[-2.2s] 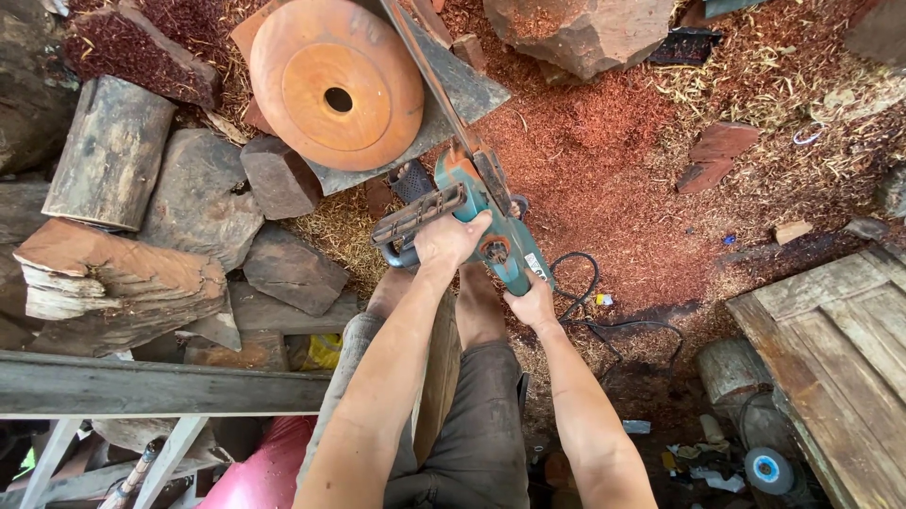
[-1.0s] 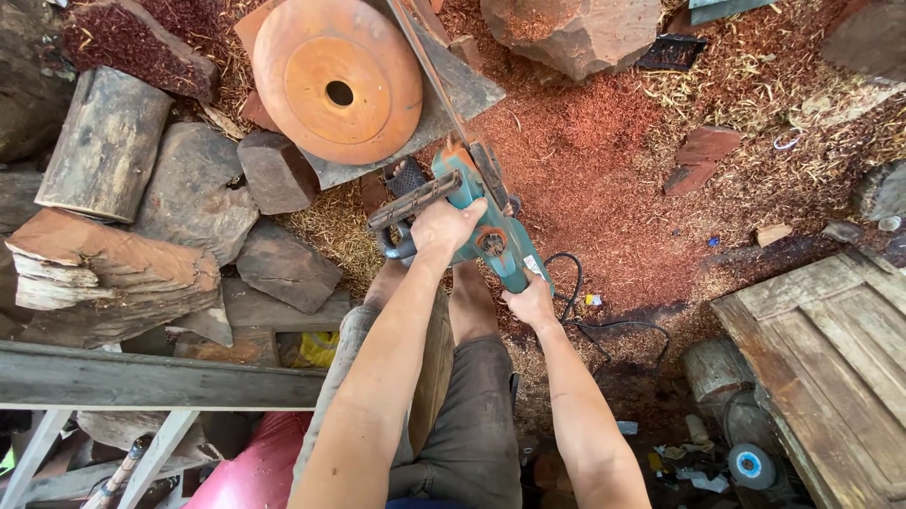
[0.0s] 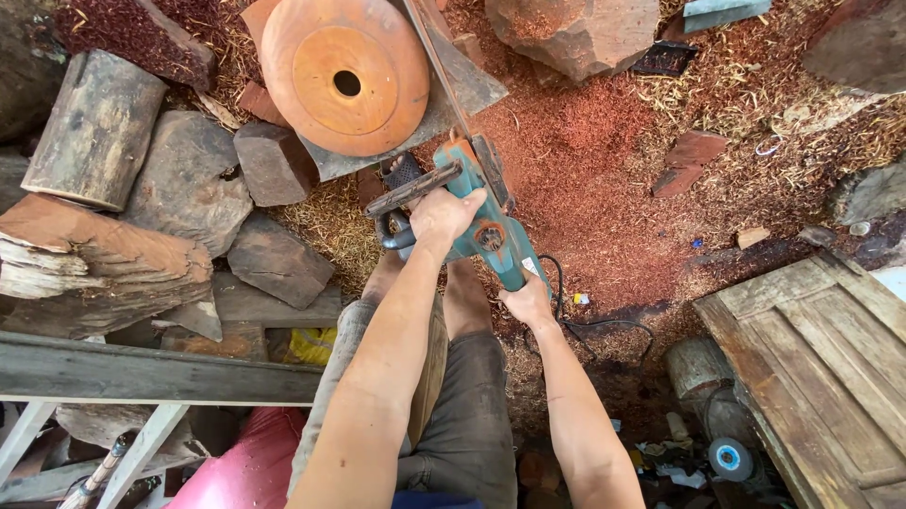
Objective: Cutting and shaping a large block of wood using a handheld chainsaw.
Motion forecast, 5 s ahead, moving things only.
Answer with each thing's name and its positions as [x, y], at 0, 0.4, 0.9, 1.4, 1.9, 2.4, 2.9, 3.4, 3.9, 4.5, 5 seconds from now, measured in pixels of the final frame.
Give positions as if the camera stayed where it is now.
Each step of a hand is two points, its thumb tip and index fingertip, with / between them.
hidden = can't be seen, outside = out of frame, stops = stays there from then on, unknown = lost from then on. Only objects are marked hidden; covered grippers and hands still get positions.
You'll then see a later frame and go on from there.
left hand: [483, 193]/[451, 206] [483, 193]/[448, 204] [478, 189]/[445, 202] [482, 187]/[443, 193] [478, 189]/[443, 201] [491, 199]/[440, 205] [488, 208]/[457, 221] [487, 209]/[459, 223] [486, 213]/[460, 229] [482, 212]/[456, 220] [478, 211]/[453, 228]
right hand: [504, 293]/[511, 275] [503, 292]/[510, 276] [500, 290]/[507, 264] [499, 281]/[504, 265] [498, 282]/[502, 266] [499, 284]/[502, 265] [496, 283]/[497, 263] [496, 279]/[499, 254] [496, 278]/[496, 254] [492, 275]/[494, 245] [493, 281]/[494, 254]

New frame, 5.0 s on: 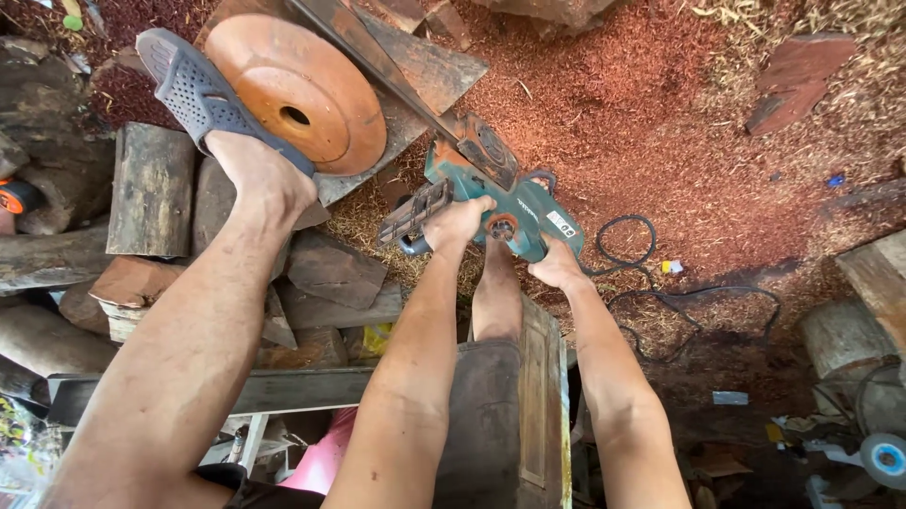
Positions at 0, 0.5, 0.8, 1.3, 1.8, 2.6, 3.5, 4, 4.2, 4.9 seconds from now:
left hand: [492, 201]/[474, 221] [492, 203]/[473, 218] [492, 203]/[473, 218] [492, 204]/[469, 217] [493, 198]/[472, 213] [500, 198]/[479, 209] [501, 194]/[480, 197] stops
right hand: [531, 267]/[531, 235] [532, 276]/[529, 249] [532, 280]/[530, 253] [533, 279]/[533, 256] [535, 270]/[532, 239] [541, 257]/[534, 222] [538, 246]/[534, 213] [542, 256]/[533, 220] [543, 258]/[534, 221] [546, 250]/[536, 213]

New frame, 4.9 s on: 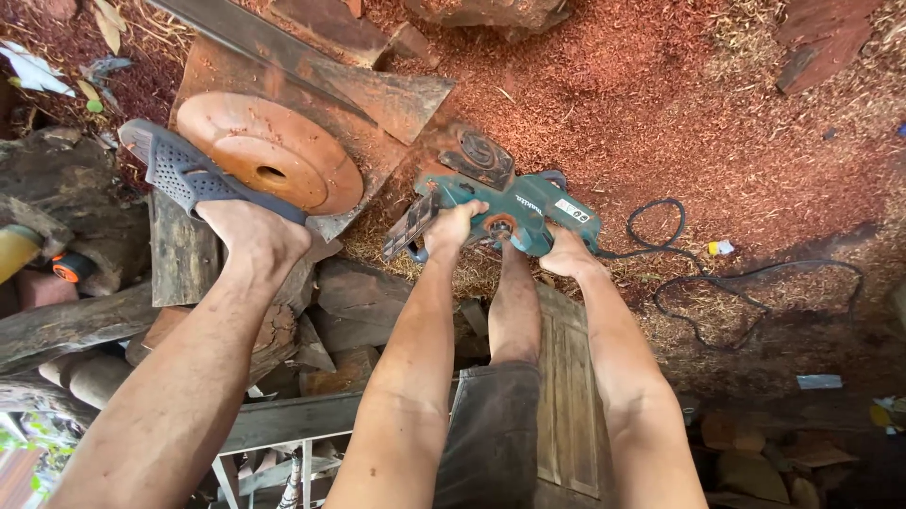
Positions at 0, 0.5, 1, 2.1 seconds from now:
teal electric chainsaw: [473, 184] [477, 166] [470, 156] [481, 159]
wedge-shaped piece of wood: [396, 99] [396, 99] [396, 99] [674, 223]
left hand: [486, 205]/[468, 217] [488, 194]/[469, 209] [487, 186]/[471, 204] [489, 209]/[476, 187]
right hand: [548, 261]/[535, 223] [534, 253]/[530, 225] [560, 190]/[560, 151] [696, 255]/[704, 210]

